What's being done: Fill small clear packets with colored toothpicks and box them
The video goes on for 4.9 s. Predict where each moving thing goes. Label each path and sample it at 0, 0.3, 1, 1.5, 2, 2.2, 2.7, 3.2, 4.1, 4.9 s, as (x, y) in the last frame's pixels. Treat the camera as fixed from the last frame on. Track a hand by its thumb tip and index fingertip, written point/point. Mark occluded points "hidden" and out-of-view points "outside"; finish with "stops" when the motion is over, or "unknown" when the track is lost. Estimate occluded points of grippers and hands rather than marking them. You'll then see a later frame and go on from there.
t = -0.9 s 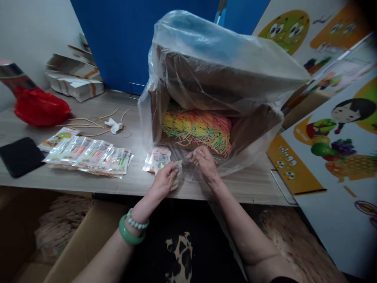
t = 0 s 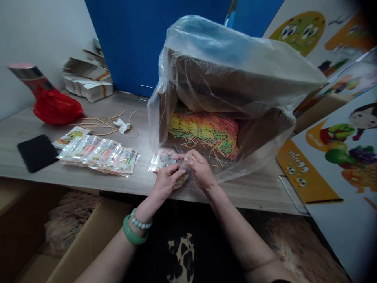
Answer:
small clear printed packet: (181, 175) (184, 166) (172, 175) (166, 179) (153, 174) (128, 169) (117, 152) stops
small clear printed packet: hidden hidden hidden hidden (163, 183) (169, 169) (169, 167) (180, 167) hidden (180, 168)
bunch of colored toothpicks: (186, 163) (185, 154) hidden hidden hidden hidden hidden hidden hidden hidden
left hand: (187, 170)/(182, 176) (187, 157)/(188, 159) (177, 166)/(181, 166) (168, 174)/(175, 167) (162, 171)/(164, 173) (140, 158)/(138, 162) (112, 143)/(110, 136) (183, 168)/(178, 171) unknown
right hand: (184, 158)/(185, 160) (188, 157)/(185, 150) (180, 174)/(182, 177) (173, 177)/(174, 180) (168, 180)/(171, 183) (171, 170)/(172, 173) (176, 162)/(177, 155) (185, 162)/(185, 163) (210, 134)/(207, 133) (195, 157)/(195, 156)

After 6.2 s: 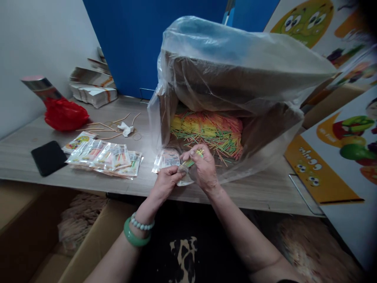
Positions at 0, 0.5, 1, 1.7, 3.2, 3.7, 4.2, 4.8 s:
small clear printed packet: (184, 175) (186, 176) (185, 179) (194, 154) (131, 164) hidden hidden hidden
left hand: (188, 173)/(182, 179) (189, 173)/(183, 180) (189, 172)/(186, 178) (200, 146)/(202, 145) (118, 159)/(116, 158) (116, 157)/(107, 158) (116, 163)/(113, 162) (117, 164)/(118, 163)
right hand: (191, 151)/(193, 153) (194, 149)/(196, 151) (183, 159)/(186, 160) (201, 144)/(199, 144) (134, 167)/(136, 166) (132, 169)/(134, 171) (132, 169)/(138, 166) (133, 172)/(134, 169)

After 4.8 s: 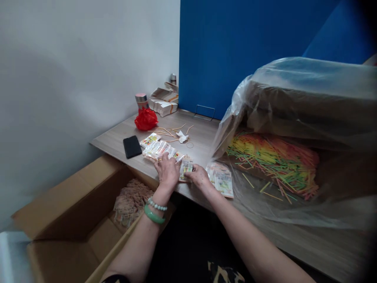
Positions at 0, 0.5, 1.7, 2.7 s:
stack of filled packets: (184, 168) (179, 170) (183, 177) (180, 177)
left hand: (177, 163)/(176, 163) (175, 171)/(168, 166) (184, 187)/(185, 174) (184, 185)/(180, 175)
right hand: (186, 174)/(186, 171) (185, 178)/(185, 171) (184, 186)/(188, 166) (189, 184)/(186, 172)

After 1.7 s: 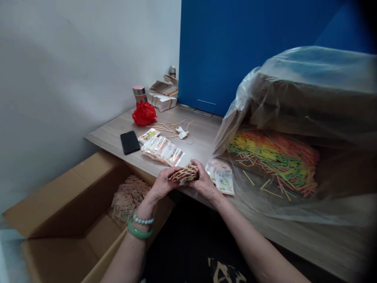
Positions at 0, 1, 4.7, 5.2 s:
stack of filled packets: (184, 175) (181, 174) (101, 202) (106, 196)
left hand: (184, 184)/(185, 171) (184, 182)/(180, 172) (116, 208)/(114, 209) unknown
right hand: (184, 183)/(188, 162) (189, 181)/(186, 169) (167, 179)/(167, 177) (168, 178)/(167, 177)

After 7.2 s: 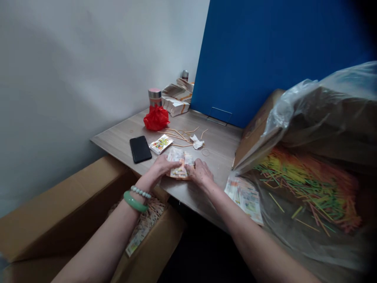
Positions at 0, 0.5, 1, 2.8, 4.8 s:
stack of filled packets: (180, 165) (179, 171) (180, 173) (118, 221) hidden
left hand: (182, 163)/(180, 159) (179, 178)/(170, 162) (182, 186)/(174, 160) (118, 227)/(120, 212) unknown
right hand: (187, 165)/(193, 165) (187, 177)/(186, 166) (183, 183)/(182, 167) (170, 195)/(168, 189) (174, 194)/(171, 193)

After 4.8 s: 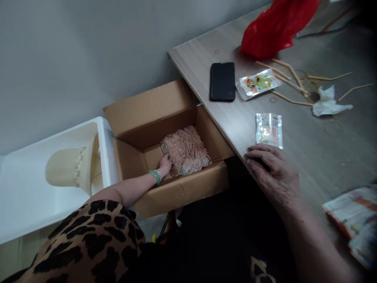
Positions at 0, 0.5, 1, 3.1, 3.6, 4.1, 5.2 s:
small filled clear packet: (269, 130) (269, 130) (233, 141) hidden hidden hidden hidden
pile of empty printed packets: (355, 222) (355, 222) (355, 222) (355, 222) (355, 222) (355, 222) outside
right hand: (249, 158)/(245, 156) (287, 128)/(290, 131) (232, 141)/(239, 145) (262, 173)/(257, 169) (325, 258)/(316, 255) outside outside

